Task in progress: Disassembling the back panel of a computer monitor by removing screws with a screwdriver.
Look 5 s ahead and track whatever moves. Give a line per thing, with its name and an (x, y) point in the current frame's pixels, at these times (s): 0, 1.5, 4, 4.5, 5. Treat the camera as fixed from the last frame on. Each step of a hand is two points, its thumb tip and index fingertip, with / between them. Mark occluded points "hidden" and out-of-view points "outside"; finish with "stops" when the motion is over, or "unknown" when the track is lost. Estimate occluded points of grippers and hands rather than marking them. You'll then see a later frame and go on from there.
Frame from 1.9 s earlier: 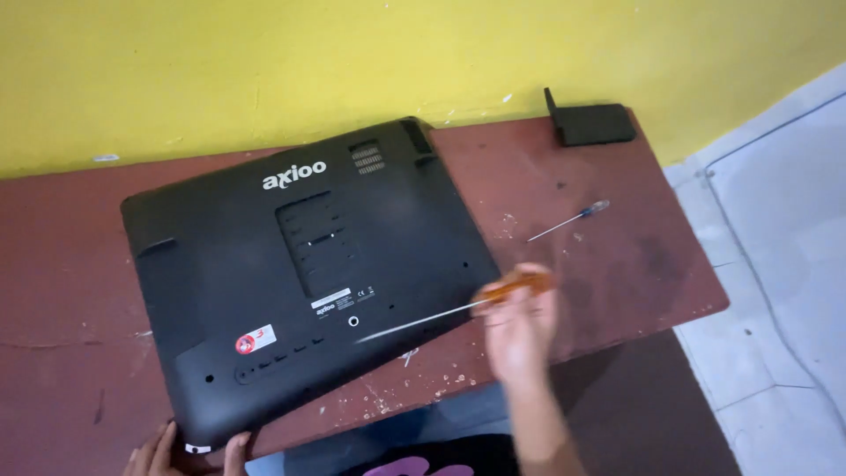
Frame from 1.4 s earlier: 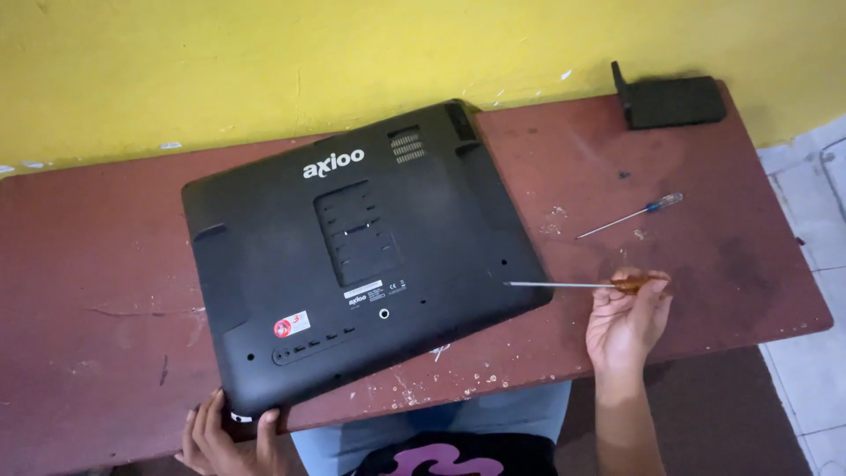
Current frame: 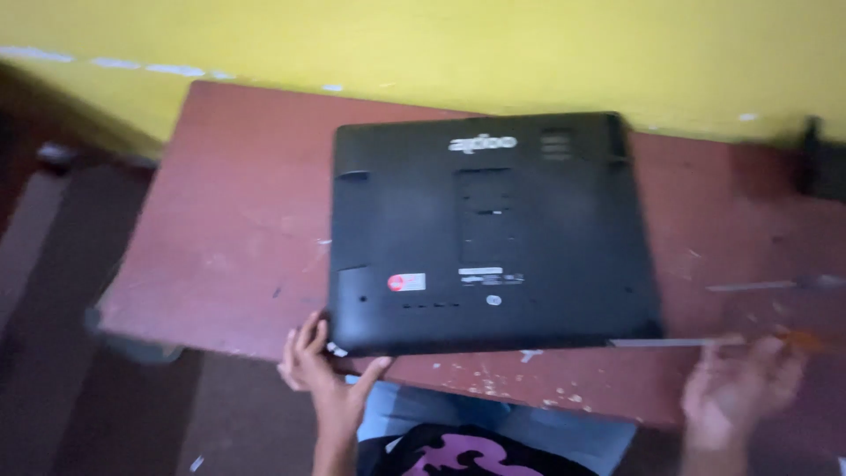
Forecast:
black Axioo monitor: (489, 238) (460, 242) stops
orange-handled screwdriver: (773, 341) (794, 359) outside outside outside
tiny black screw: hidden hidden (794, 233) (814, 228) (794, 228)
left hand: (386, 360)/(321, 325) (634, 377)/(660, 279) unknown
right hand: (771, 338)/(781, 336) (818, 373)/(812, 360) outside outside outside

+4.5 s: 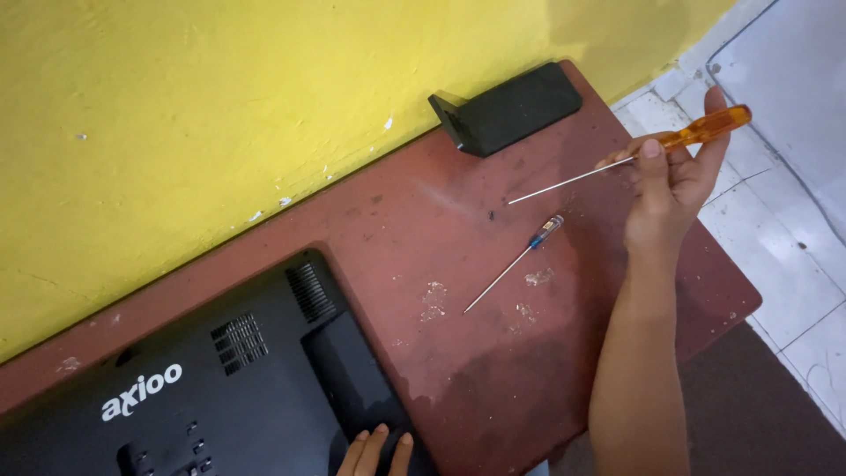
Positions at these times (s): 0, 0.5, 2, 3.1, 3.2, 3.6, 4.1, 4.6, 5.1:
orange-handled screwdriver: (664, 143) (659, 142) (555, 454) (563, 466) (566, 470) outside outside outside (572, 457)
tiny black screw: (505, 202) (493, 211) outside outside outside outside outside outside outside
left hand: outside/(408, 439) outside/(402, 442) outside outside outside outside outside outside outside
right hand: (651, 137)/(709, 93) (649, 138)/(708, 92) (564, 460)/(572, 420) (577, 471)/(589, 425) (579, 475)/(594, 429) outside/(617, 433) outside/(662, 468) outside/(622, 453) (578, 458)/(599, 428)

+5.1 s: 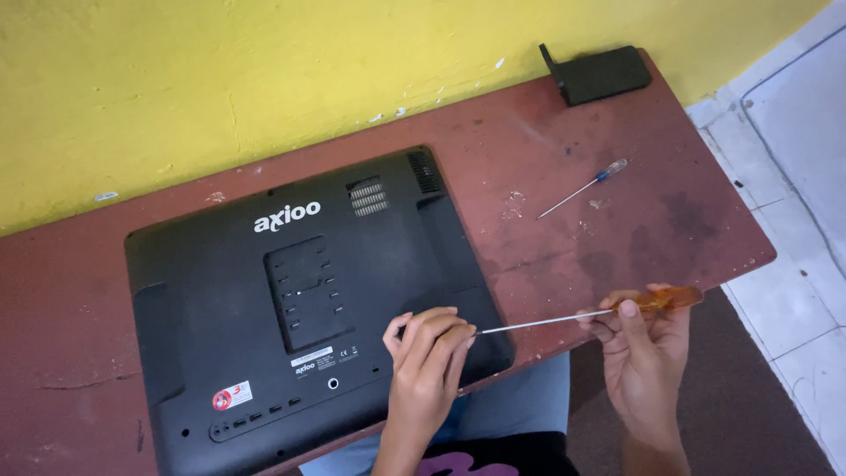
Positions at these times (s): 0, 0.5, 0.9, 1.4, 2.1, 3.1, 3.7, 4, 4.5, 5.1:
orange-handled screwdriver: (621, 307) (643, 272) (633, 130) (551, 123) (526, 145) (510, 180) (500, 182) (492, 204) (502, 191) (499, 186)
tiny black screw: (477, 332) (492, 300) (478, 203) (470, 193) (466, 196) (464, 198) hidden hidden hidden hidden
left hand: (468, 333)/(473, 333) (488, 327)/(453, 286) (497, 315)/(444, 266) (496, 311)/(446, 269) stops
right hand: (627, 305)/(647, 285) (651, 268)/(676, 247) (625, 129)/(670, 76) (533, 141)/(558, 77) (501, 172)/(519, 108) (487, 206)/(500, 153) (515, 183)/(497, 169) (479, 219)/(495, 197) (478, 217)/(512, 177) (484, 218)/(508, 165)

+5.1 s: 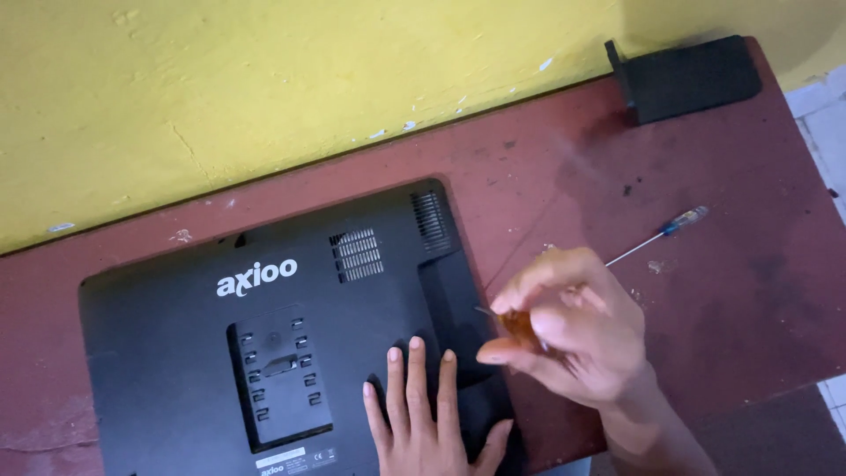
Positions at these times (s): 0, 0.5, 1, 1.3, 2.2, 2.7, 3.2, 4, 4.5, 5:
orange-handled screwdriver: (518, 324) (522, 325) (528, 321) (524, 329) (535, 312) (540, 309) (543, 310) (530, 335) (532, 342) (521, 336)
right hand: (493, 356)/(534, 310) (495, 345)/(523, 307) (513, 336)/(563, 313) (493, 343)/(530, 314) (543, 330)/(556, 317) (510, 327)/(582, 295) (520, 326)/(553, 301) (512, 353)/(540, 334) (541, 360)/(546, 336) (527, 343)/(547, 336)

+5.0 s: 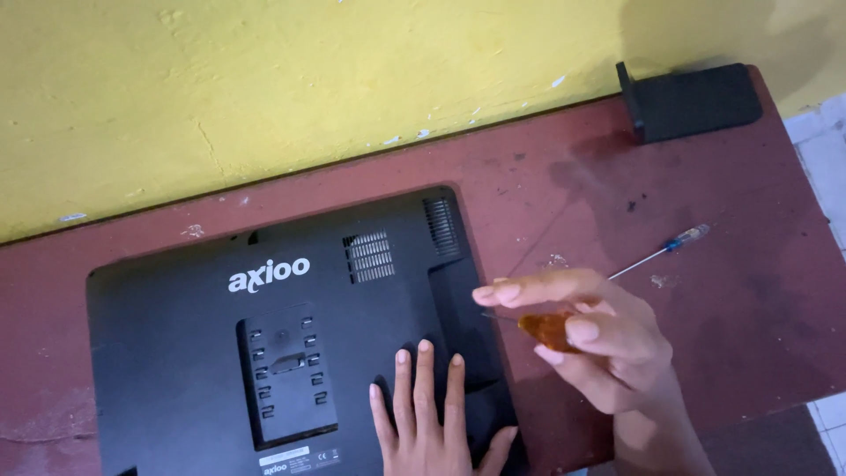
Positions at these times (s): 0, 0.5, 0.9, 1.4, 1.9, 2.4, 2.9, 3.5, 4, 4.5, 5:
orange-handled screwdriver: (542, 328) (547, 325) (546, 335) (529, 323) (524, 337) (543, 316) (537, 325) (534, 320) (543, 328) (530, 324) (543, 294)
right hand: (544, 339)/(574, 325) (529, 347)/(551, 316) (561, 356)/(525, 320) (526, 337)/(568, 319) (515, 348)/(538, 333) (541, 330)/(560, 323) (524, 338)/(528, 323) (501, 339)/(546, 322) (523, 349)/(548, 321) (526, 341)/(544, 324) (505, 312)/(536, 285)

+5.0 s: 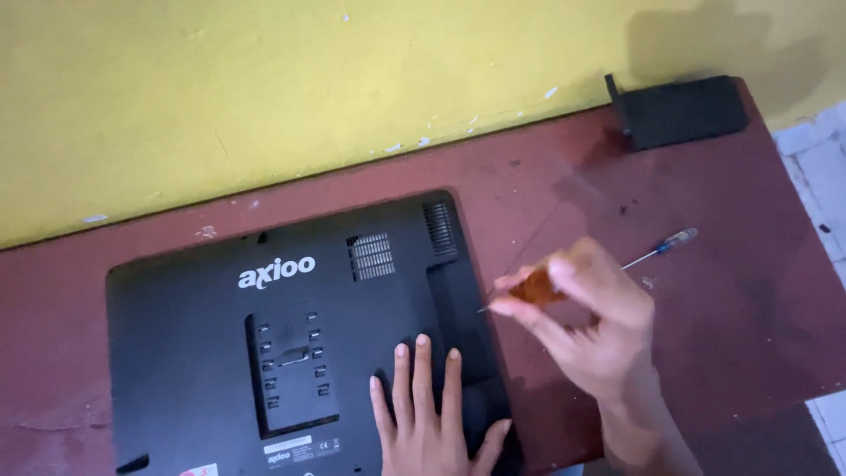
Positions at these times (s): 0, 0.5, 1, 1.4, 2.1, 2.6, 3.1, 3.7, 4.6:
black Axioo monitor: (299, 368) (299, 368) (306, 373) (268, 391) (235, 399) (233, 394) (236, 405) (238, 399) (218, 413)
orange-handled screwdriver: (531, 288) (554, 175) (409, 194) (420, 235) (422, 281) (442, 289) (456, 294) (474, 287) (469, 369)
left hand: (508, 416)/(454, 353) (495, 470)/(479, 437) outside outside (92, 462)/(39, 469) outside outside outside outside
right hand: (497, 306)/(524, 279) (521, 184)/(532, 188) (402, 209)/(428, 210) (412, 251)/(443, 249) (413, 299)/(446, 295) (433, 305)/(474, 303) (440, 305)/(477, 307) (450, 281)/(488, 294) (441, 380)/(468, 334)

